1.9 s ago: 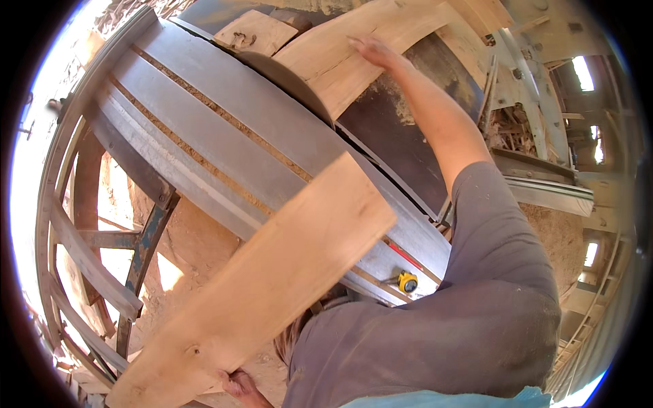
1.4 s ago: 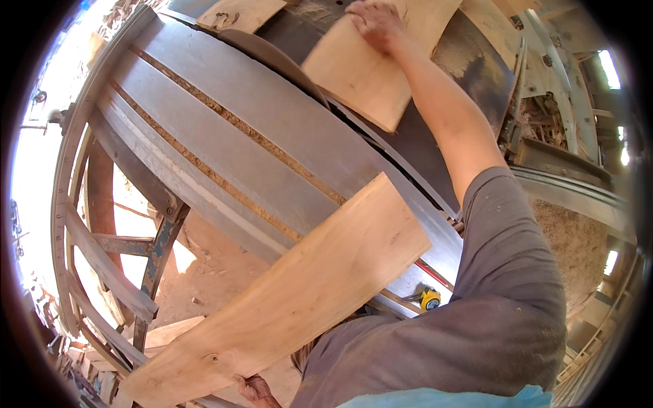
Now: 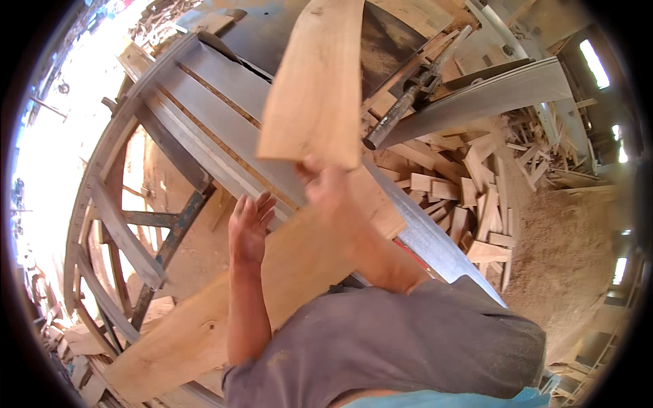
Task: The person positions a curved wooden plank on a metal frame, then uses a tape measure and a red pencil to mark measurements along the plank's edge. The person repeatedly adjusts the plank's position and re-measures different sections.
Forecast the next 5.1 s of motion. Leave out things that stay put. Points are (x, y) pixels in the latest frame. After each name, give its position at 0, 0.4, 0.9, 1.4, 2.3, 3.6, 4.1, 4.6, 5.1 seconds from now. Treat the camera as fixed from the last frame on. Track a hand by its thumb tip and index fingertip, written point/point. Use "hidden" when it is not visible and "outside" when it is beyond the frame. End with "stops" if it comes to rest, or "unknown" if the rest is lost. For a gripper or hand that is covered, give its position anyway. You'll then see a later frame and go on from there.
cracked wooden board: (318, 82) (257, 136) (237, 136) (243, 121) (240, 108) (216, 122) (208, 118) (200, 121) (204, 135)
metal sliding saw table with frame: (225, 133) (225, 133) (225, 133) (225, 133) (225, 133) (242, 153) (241, 148) (235, 145) (247, 141)
left hand: (247, 199)/(257, 193) (214, 236)/(211, 227) (165, 243)/(168, 243) (164, 211)/(165, 204) (165, 193)/(168, 193) (162, 185)/(164, 185) (160, 177)/(163, 179) (160, 169)/(163, 171) (163, 189)/(165, 191)
right hand: (308, 159)/(309, 152) (279, 211)/(278, 207) (296, 207)/(293, 198) (269, 167)/(273, 137) (259, 155)/(262, 128) (232, 107)/(231, 99) (226, 102)/(224, 91) (221, 98)/(219, 90) (317, 109)/(312, 105)

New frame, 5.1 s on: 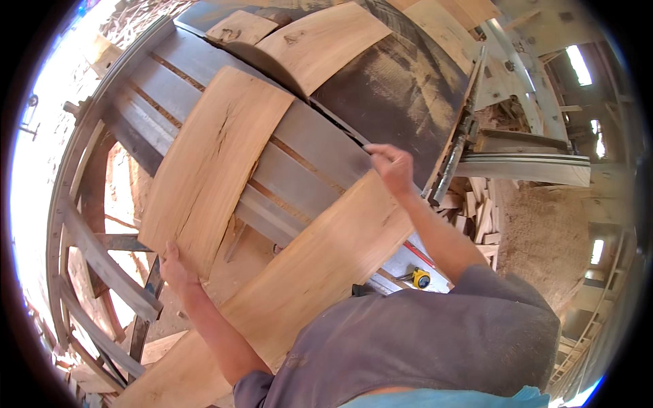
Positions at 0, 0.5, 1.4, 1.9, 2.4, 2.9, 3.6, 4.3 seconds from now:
cracked wooden board: (212, 163) (221, 170) (224, 174) (268, 219) (288, 268) (263, 249) (316, 306) (474, 284)
short wooden board with a knot: (324, 43) (327, 45) (404, 105) (421, 116) (418, 245) (365, 325) (400, 371) (465, 344)
left hand: (168, 242)/(168, 240) (179, 257)/(177, 253) (185, 271)/(184, 261) (228, 291)/(215, 270) (303, 334)/(301, 319) (280, 320)/(261, 300) (319, 353)/(312, 339) (335, 340)/(334, 332)
right hand: (377, 155)/(370, 147) (326, 26)/(325, 21) (378, 79)/(377, 70) (416, 142)/(416, 140) (421, 233)/(408, 218) (373, 299)/(363, 280) (383, 353)/(381, 338) (449, 334)/(456, 324)

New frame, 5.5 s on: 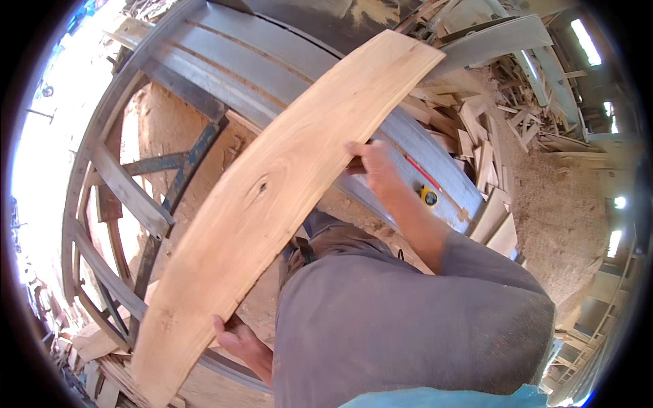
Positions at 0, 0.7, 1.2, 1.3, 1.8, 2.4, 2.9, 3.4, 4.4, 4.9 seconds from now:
long wooden plank: (267, 189) (244, 159) (199, 152) (201, 157) (218, 161) (202, 162) stops
yellow tape measure: (428, 196) (428, 196) (428, 196) (428, 196) (428, 196) (428, 196) hidden hidden (315, 153) (301, 155)
red pencil: (422, 172) (422, 172) (422, 172) (422, 172) (422, 172) (422, 172) (409, 164) hidden hidden (328, 143)
left hand: (213, 320)/(208, 309) (196, 292)/(199, 281) (121, 234)/(112, 228) (128, 236)/(119, 231) (178, 247)/(159, 235) (215, 231)/(199, 221) (230, 233)/(223, 217) (281, 195)/(280, 181) (319, 164)/(320, 141) (304, 159)/(299, 145)
right hand: (344, 147)/(345, 145) (271, 160)/(275, 157) (202, 108)/(192, 99) (204, 110)/(192, 97) (325, 189)/(320, 176) (429, 186)/(431, 177) (417, 177)/(418, 174) (416, 177)/(407, 163) (315, 139)/(312, 133) (311, 150)/(312, 154)

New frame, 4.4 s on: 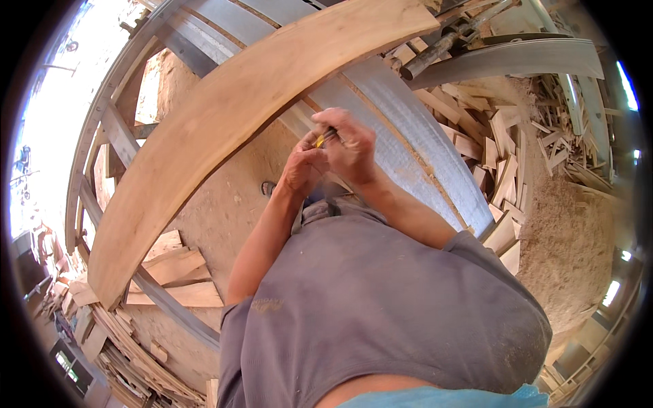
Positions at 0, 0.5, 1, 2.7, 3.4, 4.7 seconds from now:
yellow tape measure: (321, 140) (305, 140) (271, 169) (121, 200) stops
red pencil: hidden (333, 133) (320, 135) (218, 160) (184, 154) (180, 139)
left hand: (325, 151)/(332, 127) (308, 145)/(309, 128) (277, 170)/(277, 160) (131, 187)/(128, 188) stops
right hand: (323, 125)/(320, 119) (318, 136)/(319, 140) (301, 146)/(304, 150) (223, 139)/(224, 156) (190, 154)/(190, 143) (183, 134)/(185, 127)

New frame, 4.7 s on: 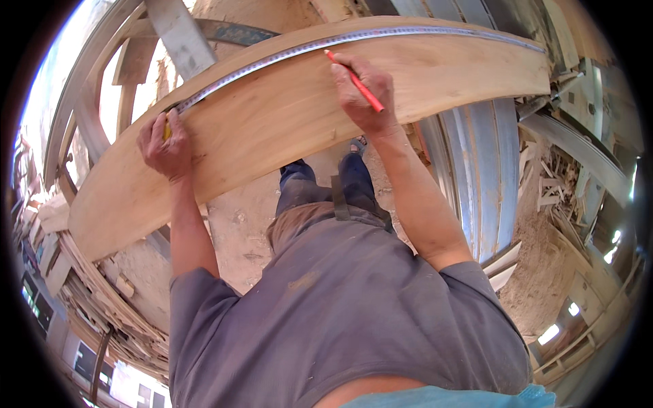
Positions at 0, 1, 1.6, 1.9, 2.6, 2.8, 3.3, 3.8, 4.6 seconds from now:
yellow tape measure: (167, 129) (170, 128) (171, 126) (170, 127) (176, 127) (182, 120) (250, 200) (335, 227) (210, 197)
red pencil: (354, 81) (303, 90) (301, 85) (301, 81) (312, 82) (339, 127) (455, 153) (336, 188) (176, 189)
left hand: (174, 112)/(167, 113) (174, 112)/(170, 112) (176, 111)/(172, 111) (175, 112)/(170, 110) (182, 111)/(177, 112) (184, 111)/(178, 111) (257, 206)/(251, 197) (313, 199)/(330, 198) (136, 209)/(140, 201)
right hand: (339, 69)/(338, 59) (284, 83)/(284, 74) (282, 76)/(281, 74) (284, 74)/(284, 76) (291, 80)/(290, 75) (314, 123)/(317, 123) (460, 129)/(447, 124) (307, 191)/(291, 169) (189, 203)/(196, 199)

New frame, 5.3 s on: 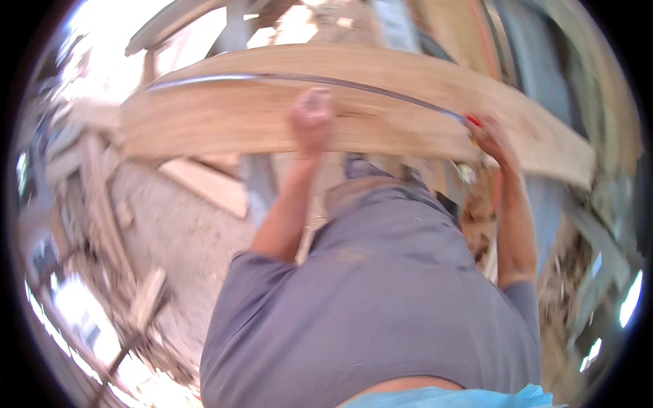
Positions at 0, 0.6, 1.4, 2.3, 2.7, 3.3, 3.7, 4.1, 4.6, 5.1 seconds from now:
long wooden plank: (352, 102) (352, 102) (352, 102) (352, 102) (352, 102) (396, 99) (385, 106) (384, 132) (397, 115) (416, 75)
yellow tape measure: (475, 138) (403, 110) (478, 125) (467, 136) (436, 167) (482, 182) (491, 175) (509, 185) (526, 177) (537, 146)
red pencil: (473, 120) (387, 84) (472, 91) (457, 102) (423, 136) (496, 176) (513, 176) (531, 183) (547, 177) (555, 153)
metal sliding saw table with frame: (536, 87) (536, 87) (536, 87) (538, 206) (530, 191) (533, 182) (561, 186) stops
left hand: (322, 97)/(320, 93) (282, 109)/(265, 94) (297, 106)/(286, 90) (223, 161)/(232, 169) (236, 154)/(240, 161) (267, 137)/(260, 143) (261, 130)/(251, 131) (234, 139)/(233, 138) (232, 128)/(222, 118) (322, 109)/(324, 105)
right hand: (462, 120)/(462, 122) (391, 92)/(398, 95) (474, 107)/(476, 105) (461, 115)/(467, 119) (424, 156)/(427, 159) (487, 167)/(482, 169) (501, 163)/(496, 161) (521, 170)/(515, 170) (535, 160)/(530, 158) (547, 138)/(544, 136)

